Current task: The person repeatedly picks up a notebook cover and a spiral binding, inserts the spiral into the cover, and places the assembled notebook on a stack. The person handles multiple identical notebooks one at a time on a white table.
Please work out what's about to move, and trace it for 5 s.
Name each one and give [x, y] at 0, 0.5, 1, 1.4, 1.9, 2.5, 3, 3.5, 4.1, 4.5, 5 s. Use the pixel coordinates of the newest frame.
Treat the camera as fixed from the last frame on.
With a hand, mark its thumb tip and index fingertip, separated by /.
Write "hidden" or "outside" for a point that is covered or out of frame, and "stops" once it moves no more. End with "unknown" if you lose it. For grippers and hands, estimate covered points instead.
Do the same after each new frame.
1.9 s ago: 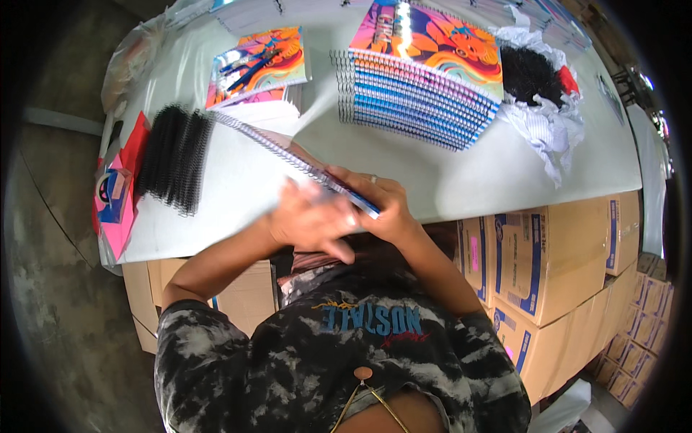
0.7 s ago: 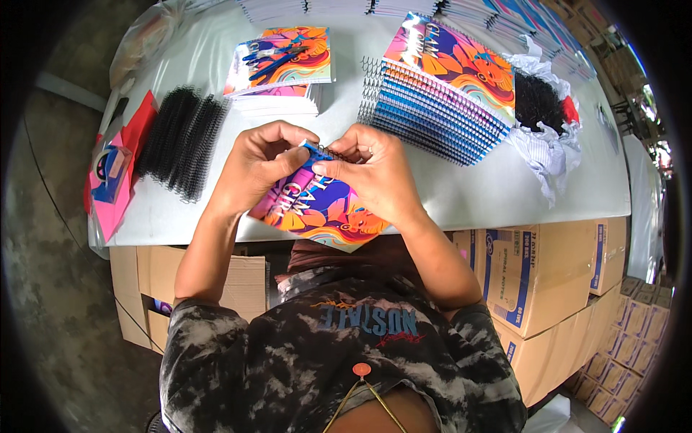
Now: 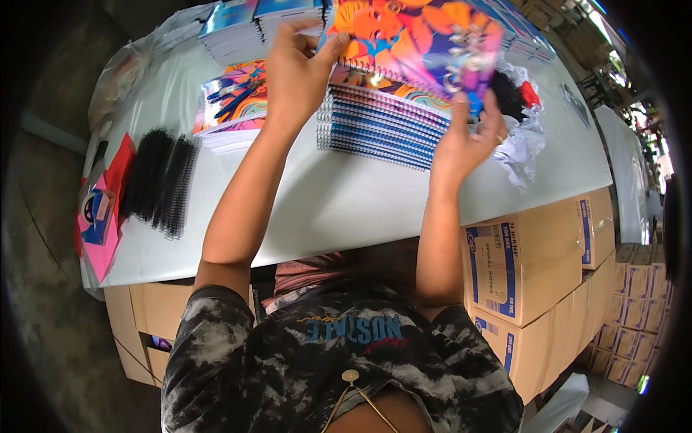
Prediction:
colorful Glam Girl notebook: [411, 41] [402, 72] [396, 71] stops
colorful Glam Girl notebook: [234, 95] [234, 95] [234, 95] [244, 98] [244, 106] [249, 101] [252, 100] [245, 106] [233, 112] [233, 112] [237, 109]
black spiral binding coil: [387, 76] [390, 99] [381, 93] stops
left hand: [338, 45]/[316, 35] [328, 62]/[321, 72] [269, 131]/[268, 108] [274, 120]/[268, 109] [278, 128]/[277, 104] [279, 124]/[273, 105] [271, 122]/[269, 108] [261, 116]/[268, 96] [277, 118]/[277, 94] [267, 109]/[265, 81] [272, 114]/[278, 95]
right hand: [454, 98]/[481, 92] [450, 114]/[464, 104] [433, 173]/[464, 159] [371, 190]/[380, 175] [357, 193]/[358, 176] [315, 193]/[308, 181] [287, 181]/[284, 151] [285, 156]/[301, 116] [290, 135]/[292, 106] [289, 139]/[301, 108] [285, 133]/[297, 103]

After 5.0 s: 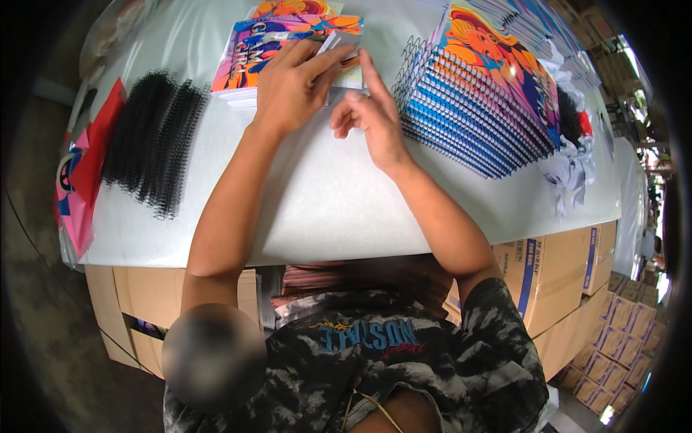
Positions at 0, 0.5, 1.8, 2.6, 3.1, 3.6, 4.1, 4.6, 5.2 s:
colorful Glam Girl notebook: [283, 49] outside [394, 194] [395, 192] [394, 184] [399, 190] [390, 199] [388, 202] [384, 202]
black spiral binding coil: hidden hidden hidden [187, 138] [221, 147] [225, 147] [227, 153] [222, 154] [230, 146]
left hand: [327, 67]/[344, 44] [129, 28]/[127, 20] [199, 112]/[190, 115] [189, 108]/[182, 115] [283, 129]/[279, 148] [291, 130]/[286, 124] [290, 149]/[298, 119] [283, 152]/[296, 121] [280, 171]/[296, 135]
right hand: [347, 96]/[360, 61] [336, 120]/[346, 70] [434, 204]/[435, 181] [437, 200]/[438, 177] [436, 196]/[438, 172] [438, 201]/[440, 180] [430, 209]/[426, 189] [425, 215]/[420, 194] [419, 214]/[416, 196]

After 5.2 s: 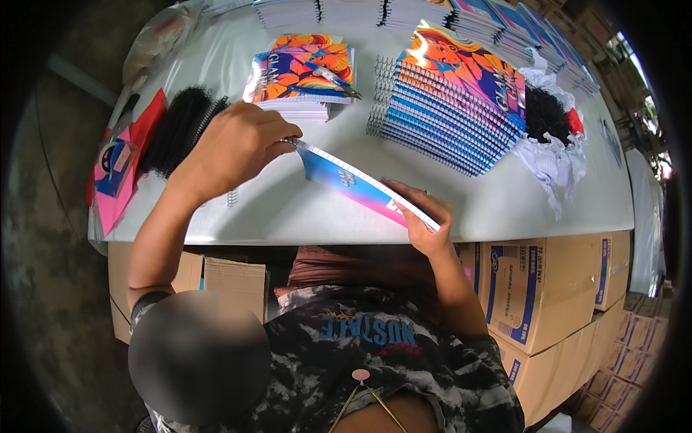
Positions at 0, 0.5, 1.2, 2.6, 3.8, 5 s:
colorful Glam Girl notebook: [362, 184] [353, 191] [343, 207] [341, 184] [326, 159] [361, 198]
black spiral binding coil: [249, 135] [262, 134] [267, 162] [303, 140] [327, 151] [378, 150]
left hand: [283, 157]/[295, 130] [319, 220]/[293, 162] [323, 230]/[280, 157] [356, 247]/[349, 179] [361, 268]/[372, 188] [350, 148]/[356, 136]
right hand: [399, 201]/[391, 182] [392, 206]/[385, 186] [374, 215]/[371, 195] [371, 203]/[368, 177] [357, 196]/[358, 165] [376, 165]/[382, 155]

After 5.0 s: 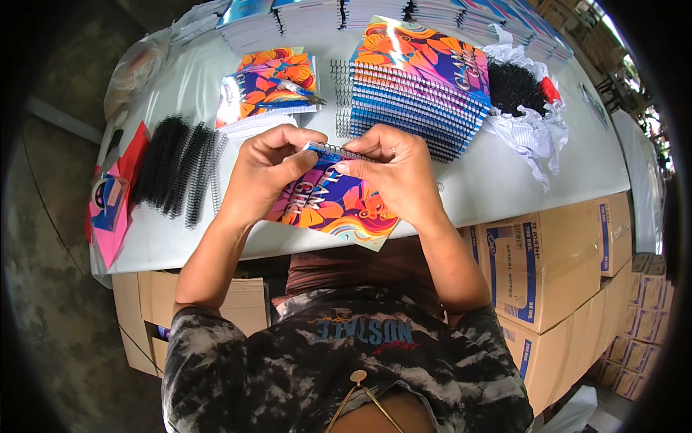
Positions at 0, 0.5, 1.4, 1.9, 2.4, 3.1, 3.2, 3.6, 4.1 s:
colorful Glam Girl notebook: [330, 200] [366, 167] [425, 52] stops
colorful Glam Girl notebook: [267, 92] [267, 92] [267, 92] [269, 79] [229, 93] [335, 176] [335, 174] [326, 176] [329, 168]
black spiral binding coil: [341, 152] [388, 126] [412, 77] stops
black spiral binding coil: hidden hidden hidden hidden hidden hidden hidden [205, 154] [219, 168]
left hand: [311, 155]/[316, 142] [339, 149]/[345, 122] [349, 44]/[335, 53] [251, 100]/[246, 79] [201, 144]/[196, 125] [296, 187]/[297, 170] [291, 190]/[292, 172] [212, 155]/[202, 158] [249, 152]/[255, 159]
right hand: [340, 166]/[345, 155] [392, 148]/[408, 130] [489, 94]/[491, 87] [370, 167]/[374, 148] [341, 179]/[338, 157] [369, 187]/[367, 173] [372, 180]/[368, 162] [373, 181]/[365, 159] [381, 174]/[377, 153]

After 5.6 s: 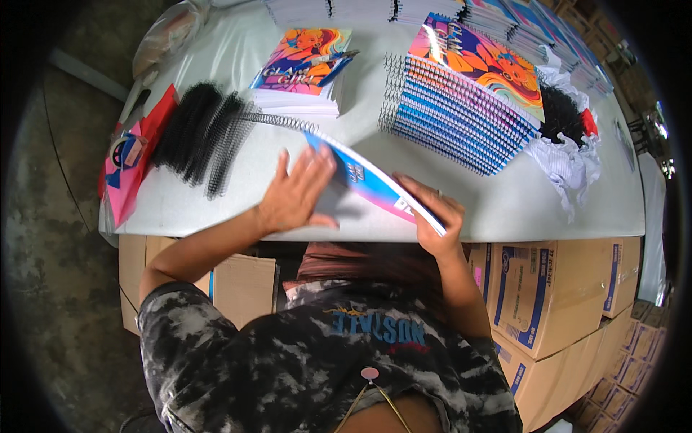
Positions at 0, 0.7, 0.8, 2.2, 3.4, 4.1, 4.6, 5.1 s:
colorful Glam Girl notebook: [373, 182] [369, 201] [362, 205] [338, 167] [365, 172] [483, 60] stops
colorful Glam Girl notebook: [303, 60] [303, 60] [303, 60] [303, 60] [303, 60] [303, 60] [302, 62] [310, 122]
black spiral binding coil: [276, 120] [283, 151] [313, 168] [325, 159] [399, 126] [466, 80] stops
left hand: [335, 212]/[317, 142] [327, 219]/[316, 175] [316, 209]/[288, 142] [383, 267]/[391, 227] [349, 110]/[338, 72] [368, 33]/[361, 22] [263, 86]/[266, 75] [262, 140]/[285, 123]
right hand: [411, 197]/[402, 179] [392, 217]/[391, 198] [386, 218]/[384, 198] [372, 207]/[376, 173] [401, 129]/[424, 117] [532, 126]/[556, 121] [444, 177]/[461, 156] [367, 196]/[392, 140]

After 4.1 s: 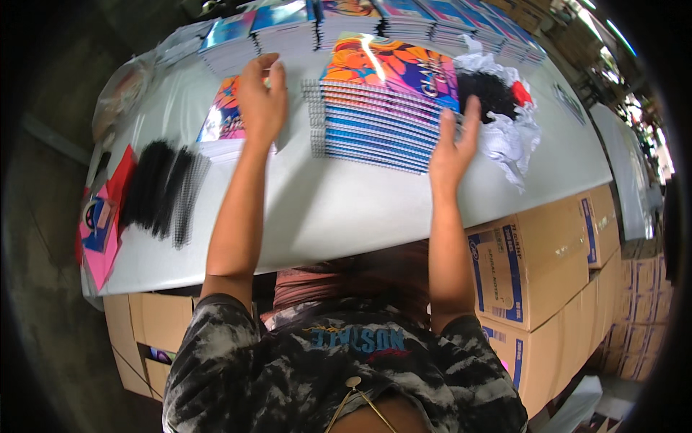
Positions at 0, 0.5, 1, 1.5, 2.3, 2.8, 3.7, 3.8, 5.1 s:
colorful Glam Girl notebook: [225, 110] [232, 112] [237, 167] [309, 184] [305, 191] [305, 181] [304, 189] [304, 190] [286, 217]
black spiral binding coil: hidden hidden hidden hidden [182, 197] [182, 201] [215, 195] [215, 196] [215, 183]
left hand: [281, 72]/[274, 64] [203, 140]/[204, 129] [204, 191]/[218, 173] [269, 194]/[265, 170] [196, 182]/[182, 178] [170, 171]/[176, 168] [235, 165]/[239, 185] [239, 166]/[240, 187] [288, 251]/[248, 193]
right hand: [446, 113]/[472, 100] [375, 185]/[386, 162] [305, 220]/[313, 165] [354, 188]/[355, 178] [354, 197]/[350, 181] [358, 186]/[355, 164] [357, 192]/[352, 174] [357, 193]/[351, 175] [328, 221]/[314, 208]

